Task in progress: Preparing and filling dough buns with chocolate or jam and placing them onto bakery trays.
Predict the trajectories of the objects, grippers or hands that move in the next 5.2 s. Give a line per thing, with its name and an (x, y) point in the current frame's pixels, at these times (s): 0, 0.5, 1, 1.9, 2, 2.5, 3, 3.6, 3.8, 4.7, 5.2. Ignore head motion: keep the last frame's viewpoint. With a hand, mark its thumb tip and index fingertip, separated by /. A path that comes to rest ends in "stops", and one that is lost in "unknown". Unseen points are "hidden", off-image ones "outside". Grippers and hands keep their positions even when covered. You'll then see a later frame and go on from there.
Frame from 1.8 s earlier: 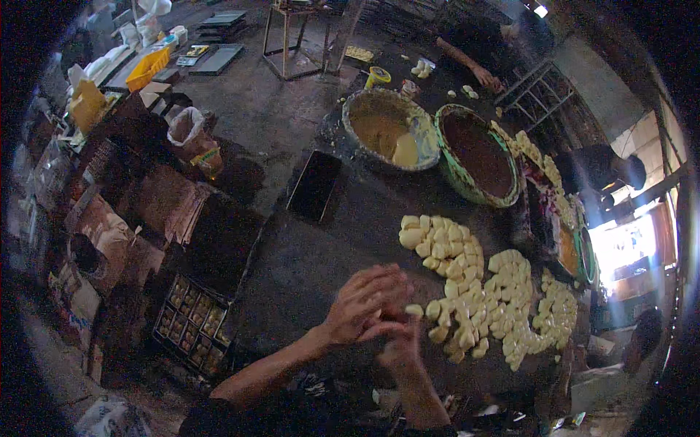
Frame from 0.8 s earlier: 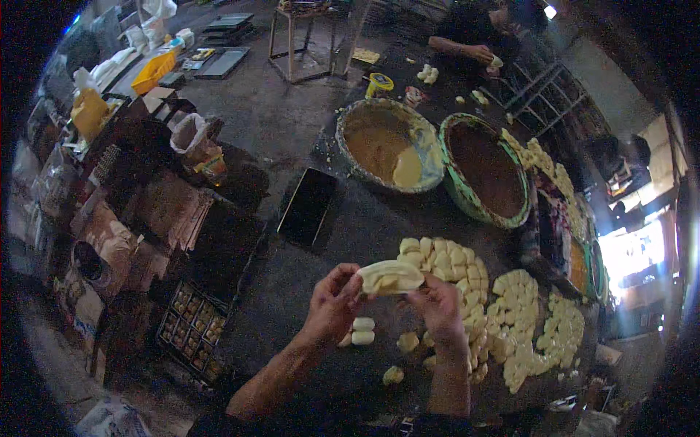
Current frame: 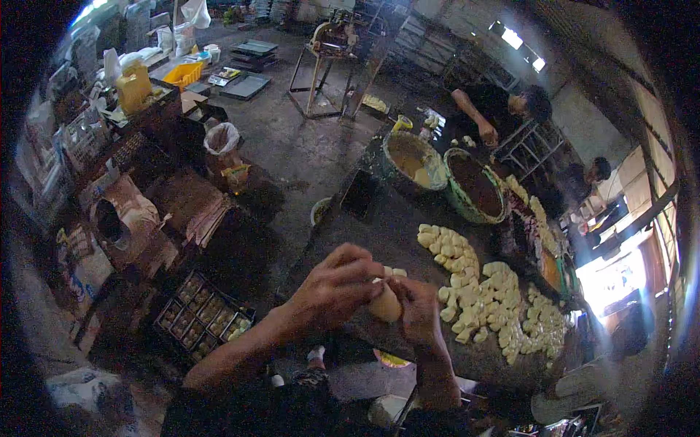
pale dough piece: (384, 302) (417, 269) (419, 281) (416, 278) (415, 277) (414, 275) (414, 275) (414, 275) (414, 275) (414, 275) hidden
pale dough piece: hidden hidden hidden (410, 266) (405, 260) (407, 183) (419, 249) (361, 341) (387, 334) (417, 294) hidden
left hand: (371, 299)/(383, 285) (419, 273)/(418, 265) (416, 280)/(417, 273) (416, 280)/(429, 260) (421, 271)/(429, 248) (380, 237)/(376, 238) (403, 245)/(406, 244) (367, 319)/(379, 294) (373, 332)/(389, 310) (406, 292)/(410, 285) (386, 277)/(383, 272)
right hand: (400, 282)/(394, 284) (424, 286)/(425, 273) (420, 286)/(421, 279) (409, 276)/(402, 268) (424, 261)/(409, 253) (406, 183)/(404, 179) (424, 259)/(420, 252) (362, 365)/(355, 351) (389, 314)/(388, 311) (417, 294)/(417, 289) (402, 294)/(403, 273)

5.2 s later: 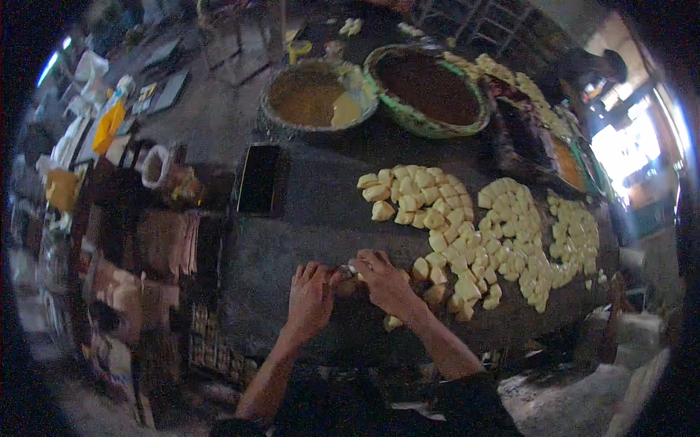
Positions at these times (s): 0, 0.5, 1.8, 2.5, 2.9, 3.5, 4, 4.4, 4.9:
bunch of filled dough buns: (347, 279) (372, 308) (471, 344) hidden hidden hidden hidden hidden hidden
pale dough piece: hidden hidden hidden hidden (461, 282) (379, 266) (342, 265) (339, 112) (327, 218)
left hand: (330, 279)/(327, 270) (299, 334)/(304, 329) (464, 342)/(469, 337) (477, 352)/(475, 349) (414, 289)/(416, 283) (358, 261)/(363, 253) (377, 260)/(381, 232) (310, 241)/(308, 235) (306, 226)/(311, 218)
right hand: (366, 284)/(358, 257) (377, 301)/(353, 276) (463, 359)/(466, 354) (444, 380)/(446, 373) (460, 290)/(470, 280) (381, 274)/(385, 261) (368, 272)/(356, 273) (323, 114)/(344, 121) (343, 213)/(339, 215)

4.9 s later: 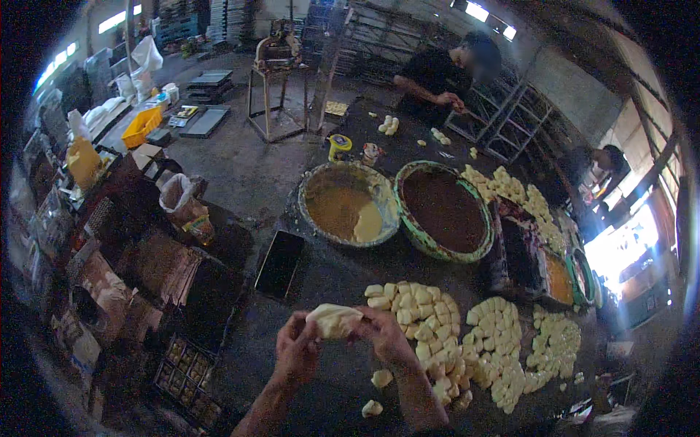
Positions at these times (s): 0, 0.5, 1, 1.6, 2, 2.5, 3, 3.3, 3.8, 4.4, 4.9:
pale dough piece: (334, 321) (256, 391) outside outside outside (262, 424) (306, 371) (300, 345) stops
pale dough piece: (347, 326) (347, 326) (347, 326) (347, 326) (347, 326) (347, 326) (347, 326) (347, 326) (324, 346) (347, 196) (348, 329)
left hand: (314, 323)/(319, 316) (250, 391)/(251, 378) outside (97, 417)/(113, 398) outside (249, 416)/(262, 410) (297, 369)/(295, 362) (299, 365)/(299, 352) (303, 371)/(298, 344) (302, 330)/(299, 325) (337, 343)/(340, 330)
right hand: (349, 322)/(344, 321) (270, 428)/(280, 424) outside outside outside outside (310, 372)/(308, 362) (307, 355)/(307, 344) (335, 352)/(337, 341) (342, 199)/(344, 198) (377, 301)/(363, 308)

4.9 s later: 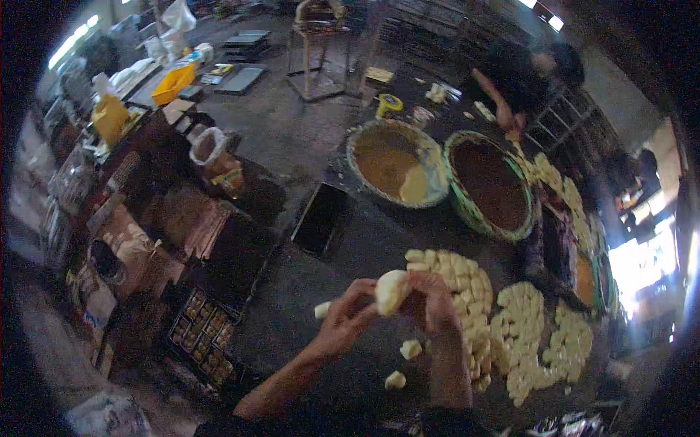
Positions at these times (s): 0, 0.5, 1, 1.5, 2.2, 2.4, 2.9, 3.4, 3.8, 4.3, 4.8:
pale dough piece: (390, 292) (300, 390) outside (257, 390) (339, 323) (336, 312) (330, 321) stops
pale dough piece: hidden hidden hidden hidden hidden hidden (408, 306) (392, 323) (357, 349) (360, 192) (404, 188)
left hand: (378, 306)/(381, 292) (290, 386)/(297, 373) (222, 434)/(213, 431) (248, 380)/(263, 369) (323, 335)/(327, 323) (329, 330)/(331, 316) (311, 343)/(314, 329) (306, 366)/(311, 359) (355, 347)/(361, 330) (339, 285)/(329, 267) (326, 294)/(328, 291)
right hand: (422, 266)/(405, 272) (312, 401)/(322, 404) (235, 420)/(228, 416) (283, 414)/(263, 410) (339, 325)/(340, 317) (340, 321)/(340, 311) (407, 304)/(418, 294) (381, 324)/(396, 316) (353, 351)/(351, 338) (375, 229)/(366, 208) (401, 189)/(403, 185)

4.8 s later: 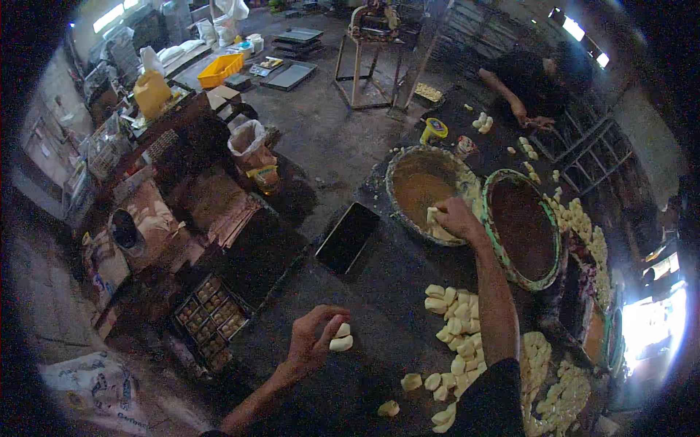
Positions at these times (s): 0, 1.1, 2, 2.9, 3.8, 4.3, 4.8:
pale dough piece: (436, 217) (203, 358) (267, 388) (361, 326) stops
pale dough piece: (435, 306) (435, 306) (435, 306) (435, 306) (372, 343) (432, 212) (373, 339)
left hand: (339, 317)/(342, 313) (192, 361)/(200, 352) (261, 377)/(273, 370) (333, 336)/(333, 322) (388, 365)/(397, 339) (343, 320)/(340, 313) (351, 342)/(360, 336)
right hand: (434, 219)/(436, 214) (210, 397)/(221, 384) (271, 414)/(256, 400) (426, 312)/(443, 303) (385, 358)/(382, 336) (435, 210)/(441, 211) (382, 355)/(389, 342)

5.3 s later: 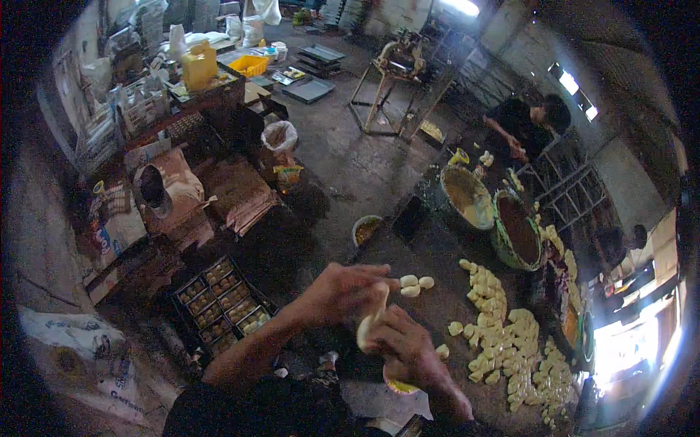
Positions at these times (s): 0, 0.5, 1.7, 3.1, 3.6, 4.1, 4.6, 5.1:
pale dough piece: (371, 318) (399, 299) (426, 285) (428, 287) (428, 287) (428, 287) (428, 287) hidden
pale dough piece: hidden hidden hidden (471, 218) (455, 308) (422, 315) (436, 291) (437, 287)
left hand: (382, 290)/(384, 290) (391, 306)/(399, 292) (404, 306)/(405, 281) (432, 263)/(429, 257) (457, 294)/(459, 286) (411, 306)/(421, 294) (434, 286)/(435, 281) (434, 282)/(437, 277)
right hand: (373, 337)/(376, 325) (412, 306)/(412, 301) (417, 300)/(422, 280) (474, 209)/(468, 217) (459, 314)/(460, 308) (419, 311)/(416, 303) (440, 308)/(444, 298) (437, 290)/(437, 283)

